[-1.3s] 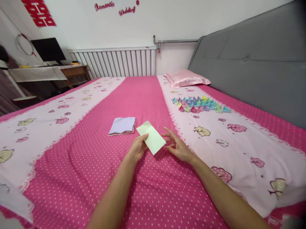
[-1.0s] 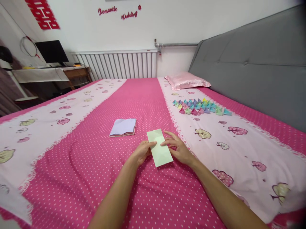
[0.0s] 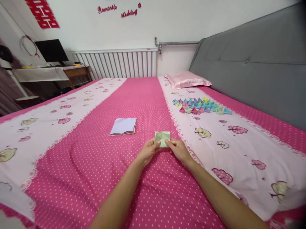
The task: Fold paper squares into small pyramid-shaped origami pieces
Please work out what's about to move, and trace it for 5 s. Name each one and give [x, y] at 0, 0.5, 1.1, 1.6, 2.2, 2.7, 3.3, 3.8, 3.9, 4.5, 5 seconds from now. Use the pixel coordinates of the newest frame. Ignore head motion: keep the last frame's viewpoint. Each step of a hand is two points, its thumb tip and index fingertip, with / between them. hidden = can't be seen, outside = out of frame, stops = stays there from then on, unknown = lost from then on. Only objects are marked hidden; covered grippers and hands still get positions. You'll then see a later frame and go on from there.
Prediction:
light green origami paper: [162, 139] [160, 139] [164, 143] [166, 143] [165, 144] [165, 139] [168, 148] [167, 150] [167, 148] [166, 148] [163, 142]
left hand: [163, 141]/[166, 140] [160, 141]/[162, 139] [165, 144]/[167, 145] [161, 139]/[162, 143] [168, 143]/[168, 145] [166, 143]/[167, 144] [165, 143]/[163, 148] [165, 143]/[166, 147] [165, 143]/[166, 147] [161, 141]/[161, 146] [165, 143]/[164, 146]
right hand: [166, 140]/[168, 150] [178, 123]/[181, 126] [160, 144]/[160, 133] [166, 136]/[165, 138] [169, 136]/[168, 137] [171, 136]/[171, 137] [166, 142]/[166, 142] [168, 143]/[167, 143] [169, 142]/[168, 142] [173, 136]/[170, 133] [168, 139]/[168, 141]

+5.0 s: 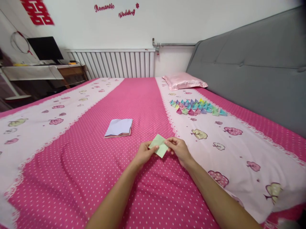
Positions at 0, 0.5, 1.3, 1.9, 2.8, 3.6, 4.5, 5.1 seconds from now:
light green origami paper: [159, 145] [164, 152] [163, 147] [156, 139] [158, 141] [159, 143] [160, 145] [161, 147]
left hand: [161, 146]/[161, 149] [163, 149]/[161, 155] [165, 155]/[164, 152] [158, 145]/[158, 139] [153, 143]/[154, 134] [158, 145]/[154, 141] [156, 140]/[155, 135] [159, 150]/[162, 139]
right hand: [164, 142]/[165, 144] [164, 143]/[164, 146] [166, 139]/[164, 140] [164, 148]/[160, 138] [163, 148]/[163, 140] [165, 141]/[162, 140] [166, 140]/[166, 136] [165, 142]/[162, 140]

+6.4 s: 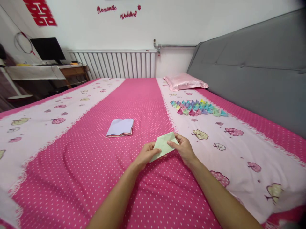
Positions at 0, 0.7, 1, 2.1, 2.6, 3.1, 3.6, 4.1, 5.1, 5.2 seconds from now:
light green origami paper: [164, 145] [159, 149] [158, 149] [161, 148] [158, 142] [164, 146] [163, 146] [161, 145] [162, 143] [163, 143]
left hand: [164, 150]/[166, 148] [159, 141]/[163, 144] [159, 142]/[163, 147] [163, 145]/[164, 147] [155, 139]/[156, 142] [159, 140]/[162, 145] [159, 141]/[160, 141] [159, 140]/[159, 141] stops
right hand: [168, 141]/[168, 136] [170, 149]/[160, 143] [163, 147]/[161, 142] [170, 144]/[167, 144] [179, 135]/[178, 135] [164, 145]/[163, 140] [166, 144]/[164, 138] [166, 144]/[163, 139] [163, 148]/[162, 137] [164, 147]/[163, 138]

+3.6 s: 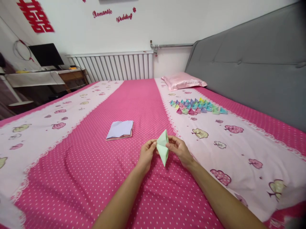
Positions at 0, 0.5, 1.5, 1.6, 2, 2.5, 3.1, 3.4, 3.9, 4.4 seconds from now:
light green origami paper: [163, 147] [161, 146] [161, 144] [163, 144] [168, 150] [170, 148] [165, 153] [166, 154] [165, 154] [164, 157]
left hand: [159, 142]/[160, 141] [158, 141]/[159, 141] [155, 140]/[156, 140] [157, 140]/[158, 141] [162, 145]/[164, 142] [170, 155]/[168, 142] [160, 153]/[166, 147] [159, 160]/[165, 153] [163, 157]/[161, 157] [165, 157]/[160, 147]
right hand: [166, 144]/[164, 139] [166, 145]/[163, 140] [163, 148]/[162, 138] [164, 148]/[162, 138] [164, 148]/[162, 141] [167, 149]/[164, 146] [169, 149]/[161, 144] [174, 153]/[162, 149] [167, 154]/[163, 147] [165, 156]/[162, 148]

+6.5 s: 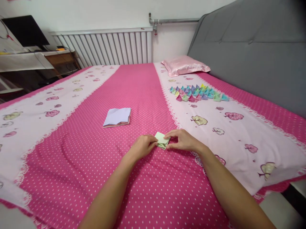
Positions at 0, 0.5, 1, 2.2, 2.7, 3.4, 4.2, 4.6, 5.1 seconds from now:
light green origami paper: [162, 141] [162, 141] [161, 140] [162, 140] [160, 135] stops
left hand: [158, 143]/[160, 145] [160, 144]/[160, 146] [154, 139]/[154, 143] [152, 143]/[157, 140] [153, 144]/[159, 139] [160, 137]/[160, 136] [161, 139]/[160, 139] [161, 136]/[161, 136] [161, 137]/[161, 140]
right hand: [167, 148]/[163, 139] [167, 140]/[164, 139] [166, 138]/[165, 138] [173, 138]/[163, 136] [167, 134]/[161, 133] [163, 137]/[159, 123] [164, 137]/[161, 137] [164, 137]/[161, 136] [162, 139]/[161, 133]

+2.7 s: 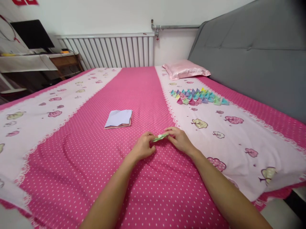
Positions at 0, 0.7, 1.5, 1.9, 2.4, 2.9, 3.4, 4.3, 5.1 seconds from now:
left hand: [154, 146]/[160, 141] [161, 140]/[161, 139] [162, 141]/[161, 141] [162, 138]/[162, 138] [162, 139]/[162, 142] [163, 140]/[160, 145] [163, 140]/[160, 144] [163, 139]/[161, 140] [160, 143]/[160, 144]
right hand: [168, 136]/[162, 135] [164, 139]/[160, 125] [165, 140]/[162, 139] [165, 139]/[162, 138] [163, 141]/[162, 135] [165, 139]/[164, 127] [166, 139]/[165, 129] [164, 140]/[161, 131] [162, 140]/[167, 144]

